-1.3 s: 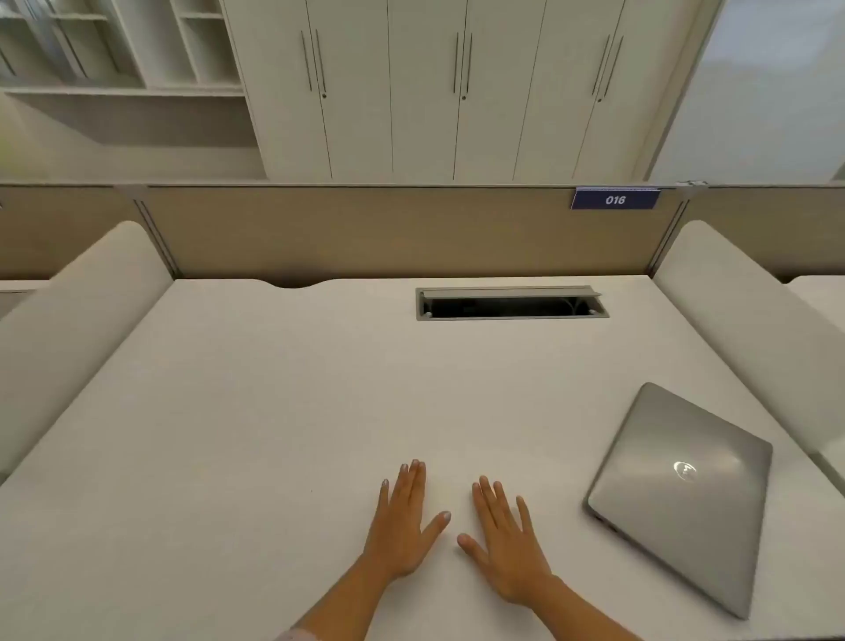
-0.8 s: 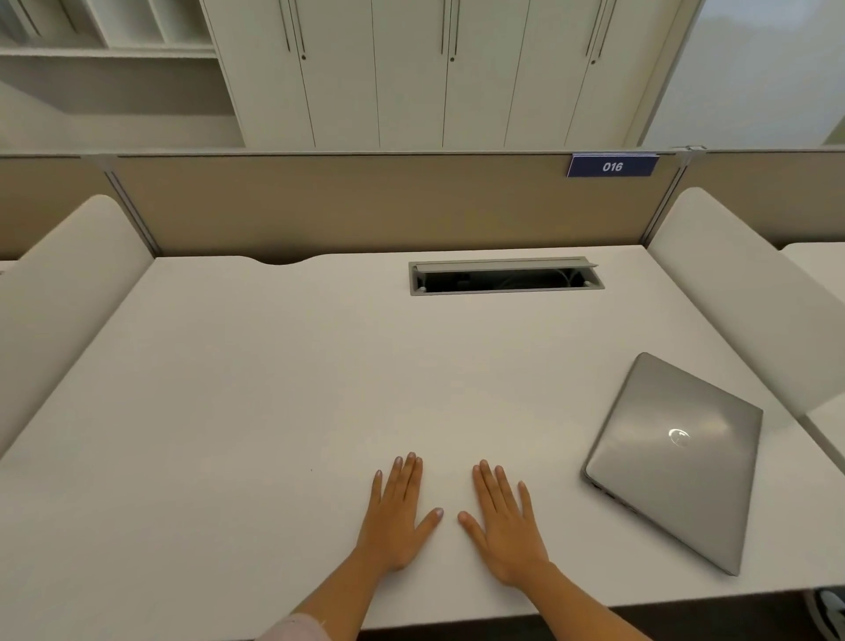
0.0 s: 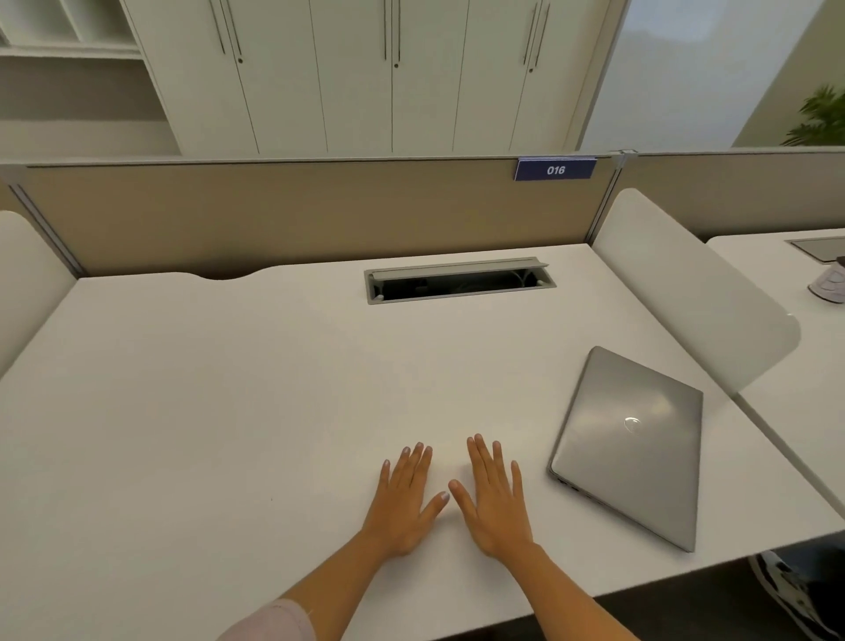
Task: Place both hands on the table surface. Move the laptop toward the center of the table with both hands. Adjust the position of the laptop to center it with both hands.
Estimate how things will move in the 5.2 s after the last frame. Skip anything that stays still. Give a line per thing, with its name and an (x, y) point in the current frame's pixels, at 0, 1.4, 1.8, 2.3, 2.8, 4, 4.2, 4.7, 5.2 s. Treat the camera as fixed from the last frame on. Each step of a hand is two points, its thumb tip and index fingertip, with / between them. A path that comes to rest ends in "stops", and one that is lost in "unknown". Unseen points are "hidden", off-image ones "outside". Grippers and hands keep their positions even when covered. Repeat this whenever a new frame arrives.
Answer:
silver Dell laptop: (632, 431) (645, 430) (644, 431) (641, 433) (642, 431) (484, 398) (460, 395) (443, 391) (440, 391)
left hand: (444, 491)/(427, 445) (610, 490)/(563, 436) (613, 490)/(549, 445) (611, 457)/(552, 483) (582, 438)/(584, 452) (386, 378)/(416, 403) (368, 371)/(386, 408) (362, 362)/(357, 402) (381, 405)/(335, 409)
right hand: (456, 482)/(476, 438) (662, 395)/(678, 380) (659, 394)/(676, 381) (659, 395)/(677, 382) (654, 395)/(671, 381) (510, 374)/(534, 363) (490, 373)/(515, 364) (479, 372)/(504, 367) (485, 376)/(501, 358)

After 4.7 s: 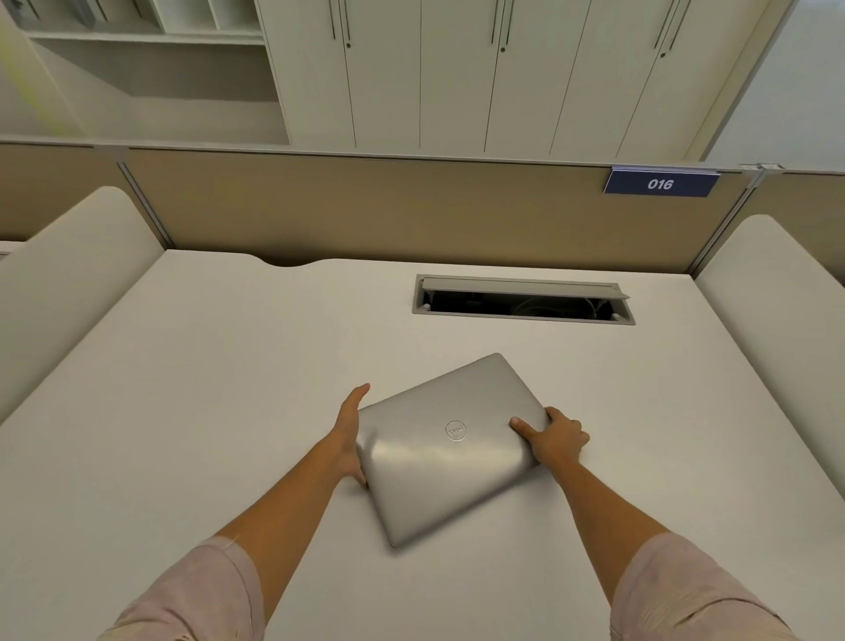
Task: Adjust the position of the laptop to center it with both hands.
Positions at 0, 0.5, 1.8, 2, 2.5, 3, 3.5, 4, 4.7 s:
silver Dell laptop: (456, 437) (453, 435) (454, 430) (452, 426) (449, 421) stops
left hand: (376, 385)/(368, 424) (391, 434)/(346, 426) (418, 510)/(378, 419) (407, 500)/(379, 410) (399, 489)/(377, 403) (394, 483)/(378, 396) (392, 479)/(377, 394) (393, 479)/(377, 394) (398, 490)/(375, 425)
right hand: (509, 418)/(543, 415) (516, 423)/(541, 404) (513, 446)/(537, 418) (509, 450)/(538, 424) (475, 473)/(489, 427) (469, 477)/(485, 422) (466, 473)/(486, 421) (467, 473)/(486, 424) (461, 495)/(486, 450)

